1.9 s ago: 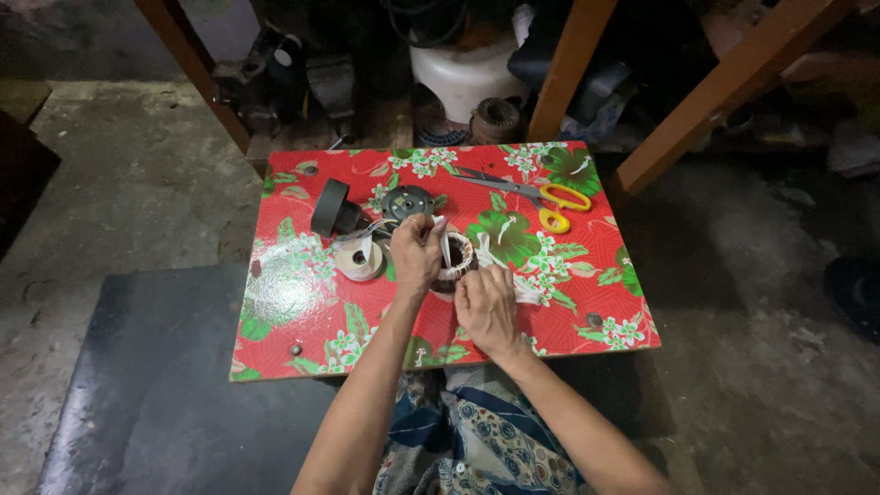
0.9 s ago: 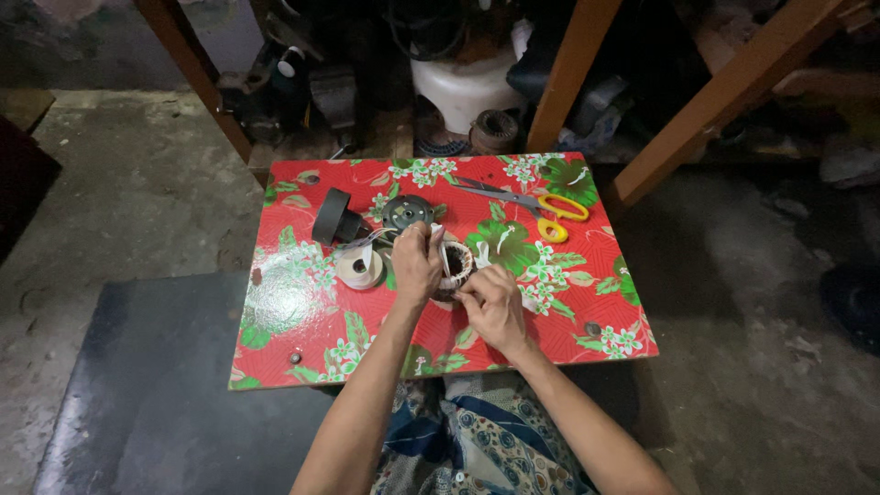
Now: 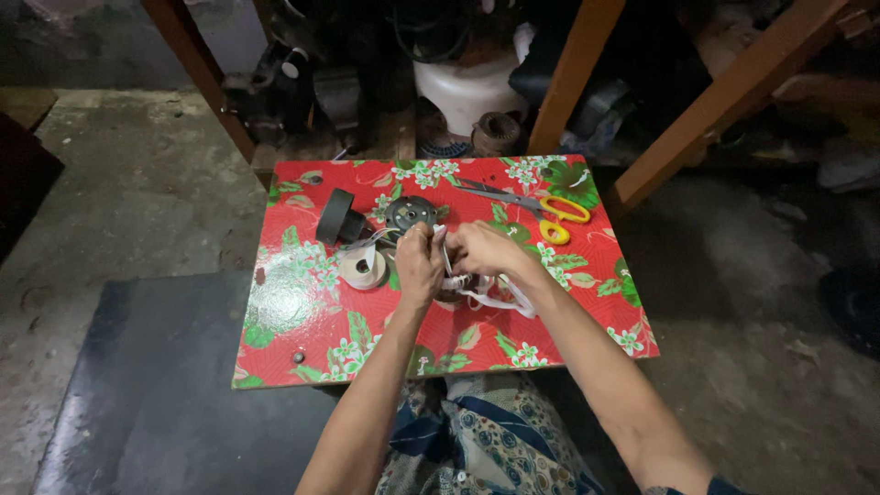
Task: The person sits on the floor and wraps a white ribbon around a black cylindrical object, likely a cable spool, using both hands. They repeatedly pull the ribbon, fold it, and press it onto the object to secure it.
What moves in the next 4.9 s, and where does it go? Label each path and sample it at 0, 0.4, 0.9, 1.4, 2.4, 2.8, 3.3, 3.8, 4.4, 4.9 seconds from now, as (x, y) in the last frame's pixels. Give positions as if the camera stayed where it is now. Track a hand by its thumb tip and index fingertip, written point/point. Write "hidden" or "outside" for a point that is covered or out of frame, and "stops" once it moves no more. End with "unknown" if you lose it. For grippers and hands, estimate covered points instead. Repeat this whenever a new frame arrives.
white ribbon: (490, 298) (490, 300) (487, 301) (485, 303) (480, 296) (458, 258) (470, 291) (464, 291) (481, 258) (468, 272)
right hand: (459, 271)/(452, 257) (457, 271)/(454, 258) (455, 270)/(453, 265) (458, 263)/(453, 261) (454, 238)/(455, 231) (456, 174)/(465, 172) (476, 200)/(480, 195) (442, 230)/(427, 213) (494, 243)/(488, 240) (487, 258)/(488, 260)

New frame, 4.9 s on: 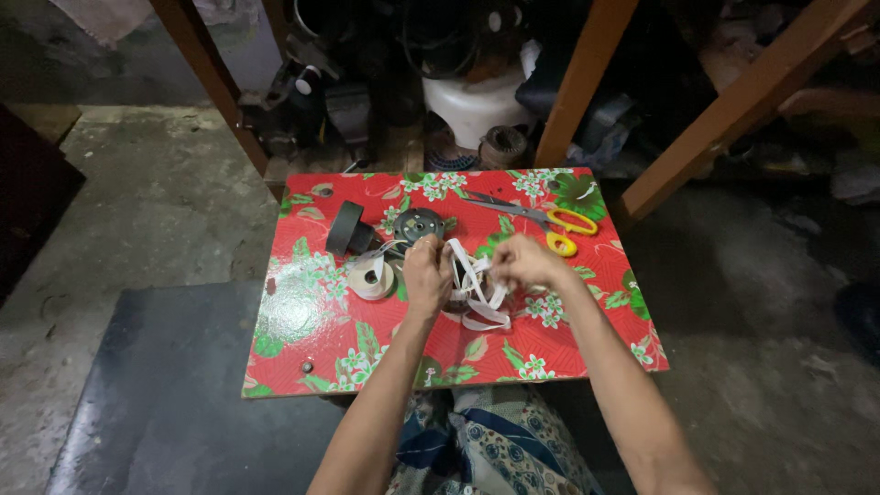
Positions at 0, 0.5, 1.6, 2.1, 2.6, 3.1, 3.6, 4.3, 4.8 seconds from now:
white ribbon: (476, 285) (469, 255) (476, 273) (473, 267) (469, 227) (472, 255) (468, 260) (474, 263) (474, 265)
left hand: (449, 246)/(441, 250) (451, 247)/(441, 251) (452, 247)/(442, 252) (454, 247)/(444, 250) (456, 250)/(447, 251) (454, 250)/(448, 248) (454, 250)/(449, 247) (462, 261)/(464, 253) (465, 272)/(468, 264)
right hand: (494, 270)/(496, 272) (473, 205)/(482, 205) (474, 250)/(457, 236) (469, 245)/(469, 240) (479, 129)/(484, 134) (472, 214)/(471, 200) (471, 254)/(469, 251) (482, 261)/(485, 256) (466, 249)/(466, 244)

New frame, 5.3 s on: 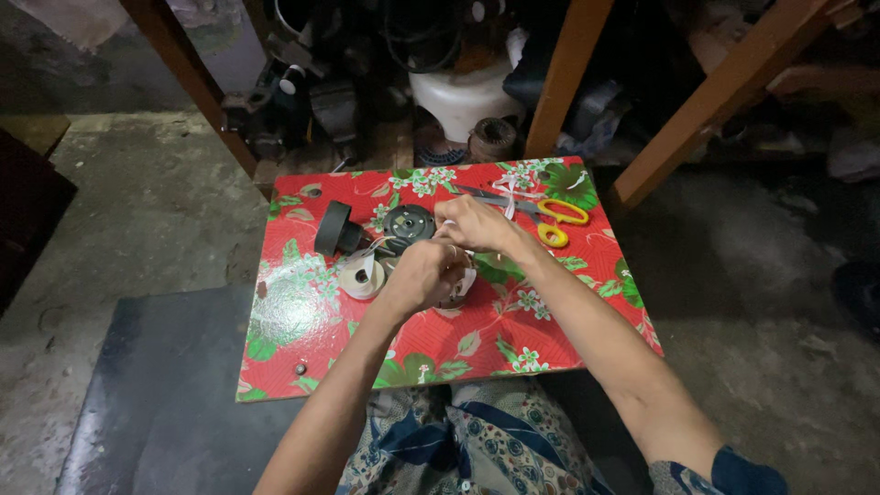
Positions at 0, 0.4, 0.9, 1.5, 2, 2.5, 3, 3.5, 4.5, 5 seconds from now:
white ribbon: (448, 231) (446, 236) (450, 236) (467, 245) (452, 246) (450, 246) (445, 241) (446, 261) stops
left hand: (455, 273)/(466, 267) (469, 284)/(467, 277) (459, 284)/(465, 265) (455, 267)/(458, 261) (460, 281)/(456, 278) (465, 291)/(458, 286) (466, 292)/(455, 285) (457, 290)/(453, 282) stops
right hand: (443, 231)/(443, 224) (439, 223)/(444, 218) (438, 222)/(446, 225) (468, 221)/(470, 239) (443, 223)/(451, 226) (446, 205)/(449, 209) (437, 208)/(442, 209) (451, 239)/(465, 242) (450, 264)/(461, 256) (448, 263)/(450, 258)

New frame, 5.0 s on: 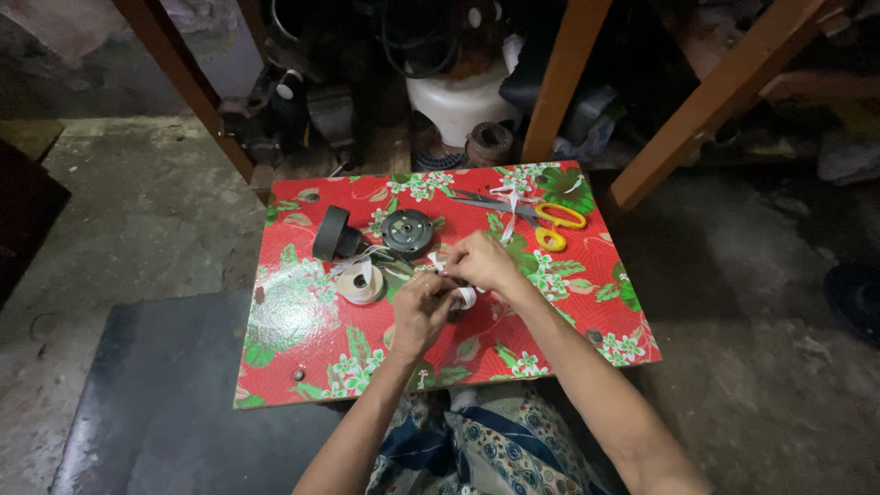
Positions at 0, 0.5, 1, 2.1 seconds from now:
left hand: (455, 295)/(450, 288) (457, 299)/(451, 287) (442, 297)/(440, 284) (446, 260)/(437, 256)

